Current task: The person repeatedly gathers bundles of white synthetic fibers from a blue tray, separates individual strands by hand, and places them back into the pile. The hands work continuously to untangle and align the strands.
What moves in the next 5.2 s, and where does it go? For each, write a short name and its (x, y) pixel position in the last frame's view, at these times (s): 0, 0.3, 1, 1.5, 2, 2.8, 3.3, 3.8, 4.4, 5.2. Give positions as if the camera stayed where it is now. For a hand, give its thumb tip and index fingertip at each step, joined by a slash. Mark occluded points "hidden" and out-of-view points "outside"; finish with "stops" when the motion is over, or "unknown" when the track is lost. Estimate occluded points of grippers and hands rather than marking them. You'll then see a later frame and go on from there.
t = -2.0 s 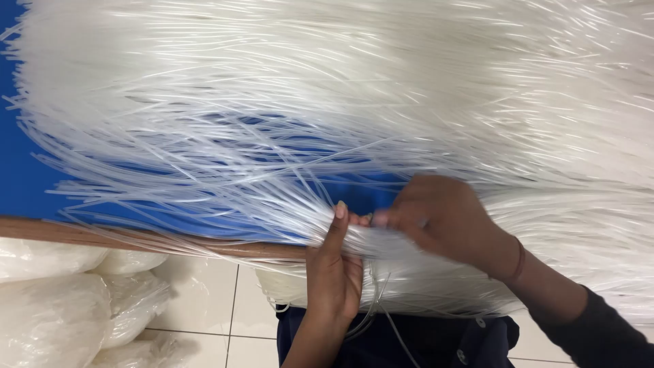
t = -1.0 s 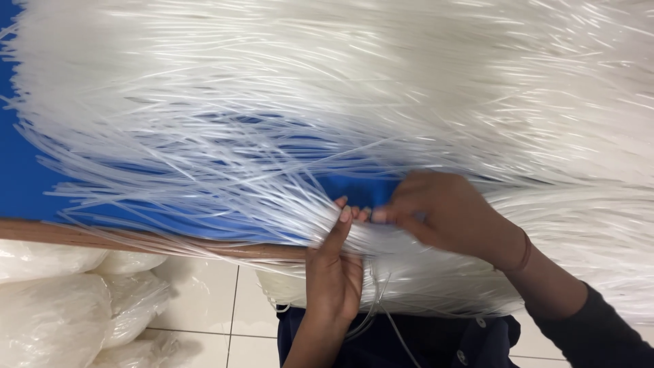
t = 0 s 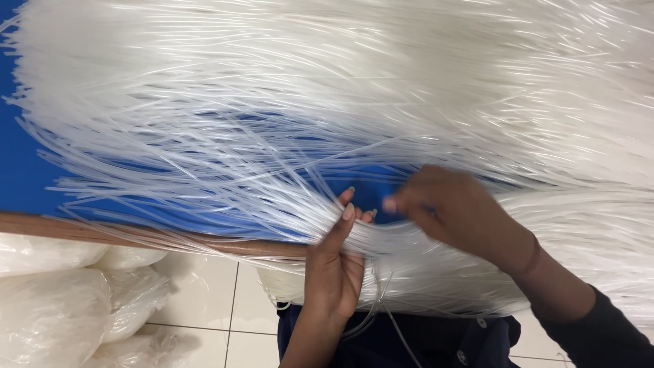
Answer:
thick bundle of white translucent strands: (361, 239) (361, 241) (362, 239) (361, 239) (364, 236) (363, 236) (330, 236) (295, 262) (269, 286) (245, 267)
left hand: (349, 210)/(351, 196) (345, 211)/(343, 210) (345, 211)/(347, 203) (347, 211)/(346, 196) (348, 210)/(347, 195) (345, 205)/(352, 196) (378, 220)/(373, 241) (286, 231)/(284, 200) unknown
right hand: (395, 212)/(393, 209) (388, 189)/(395, 185) (390, 202)/(403, 202) (385, 232)/(397, 230) (385, 247)/(390, 231) (393, 229)/(397, 228) (153, 272)/(187, 263) outside outside unknown

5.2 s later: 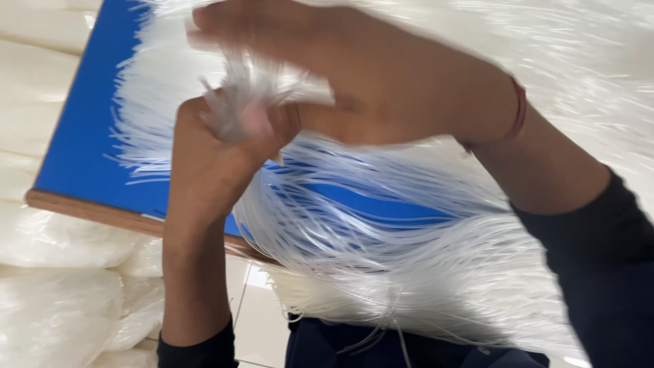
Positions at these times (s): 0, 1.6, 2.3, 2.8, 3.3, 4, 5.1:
thick bundle of white translucent strands: (307, 235) (324, 258) (311, 260) (385, 246) (406, 234) (415, 247) (396, 251)
left hand: (294, 123)/(274, 134) (328, 151)/(309, 125) unknown
right hand: (283, 124)/(219, 34) (223, 175)/(183, 9) (187, 286)/(133, 252) (425, 261)/(419, 239) (420, 257)/(412, 248) (448, 279)/(427, 267) unknown

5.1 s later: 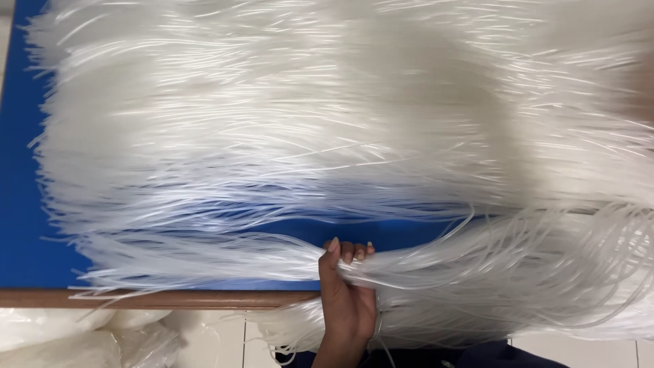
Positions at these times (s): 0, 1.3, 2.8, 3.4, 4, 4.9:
thick bundle of white translucent strands: (360, 269) (349, 250) (346, 262) stops
single white translucent tie strand: hidden hidden (347, 236) (338, 226) (348, 237) (346, 251)
left hand: (331, 242)/(337, 254) (368, 286)/(363, 296) (339, 234)/(331, 237) (305, 215)/(321, 204) (327, 241)/(316, 247) (343, 268)/(335, 255)

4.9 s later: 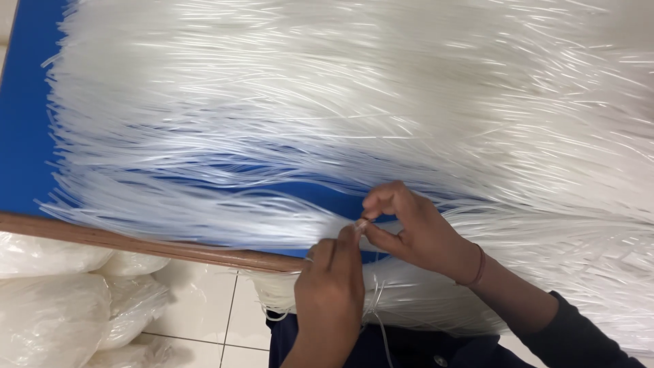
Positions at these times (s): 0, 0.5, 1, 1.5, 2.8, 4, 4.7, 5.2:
thick bundle of white translucent strands: (363, 235) (364, 234) (363, 236) (363, 237) (362, 236) (365, 258) stops
single white translucent tie strand: (361, 227) (358, 233) (362, 232) (360, 230) (357, 233) (367, 260) stops
left hand: (356, 244)/(350, 229) (355, 265)/(357, 254) (344, 234)/(358, 224) (363, 240)/(364, 231) (350, 251)/(351, 254) (324, 207)/(341, 201) (320, 209)/(335, 206) (322, 210)/(337, 205)
right hand: (362, 233)/(368, 216) (367, 214)/(360, 210) (367, 259)/(368, 252) (373, 238)/(368, 223) (368, 221)/(366, 219) (377, 233)/(385, 228) (374, 234)/(375, 229) (376, 229)/(380, 228)

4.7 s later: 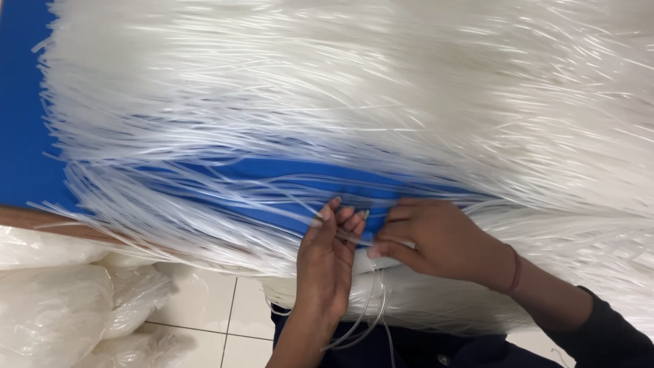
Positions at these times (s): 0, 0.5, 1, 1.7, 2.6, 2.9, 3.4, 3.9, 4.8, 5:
right hand: (382, 236)/(382, 231) (383, 231)/(388, 229) (379, 215)/(384, 205) (378, 221)/(383, 215) (382, 210)/(381, 204) (380, 230)/(385, 226) (394, 204)/(390, 201) (388, 205)/(389, 201) (389, 205)/(387, 205) (389, 218)/(386, 218)

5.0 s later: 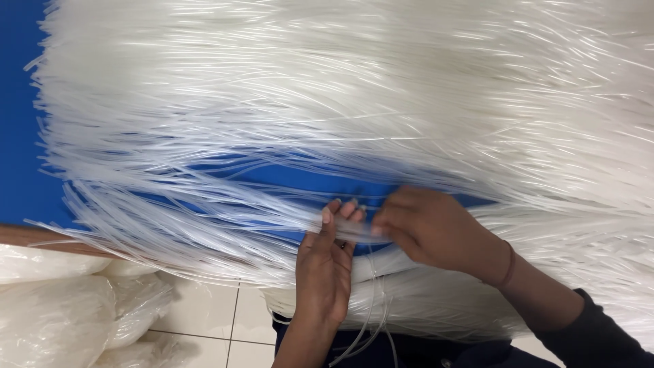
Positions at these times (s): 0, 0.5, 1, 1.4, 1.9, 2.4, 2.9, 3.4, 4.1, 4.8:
right hand: (387, 218)/(384, 218) (382, 209)/(384, 202) (382, 208)/(389, 201) (376, 221)/(380, 212) (383, 204)/(394, 200) (378, 216)/(387, 207) (378, 219)/(386, 209) (381, 214)/(383, 210) (397, 193)/(393, 191) (393, 197)/(393, 192)

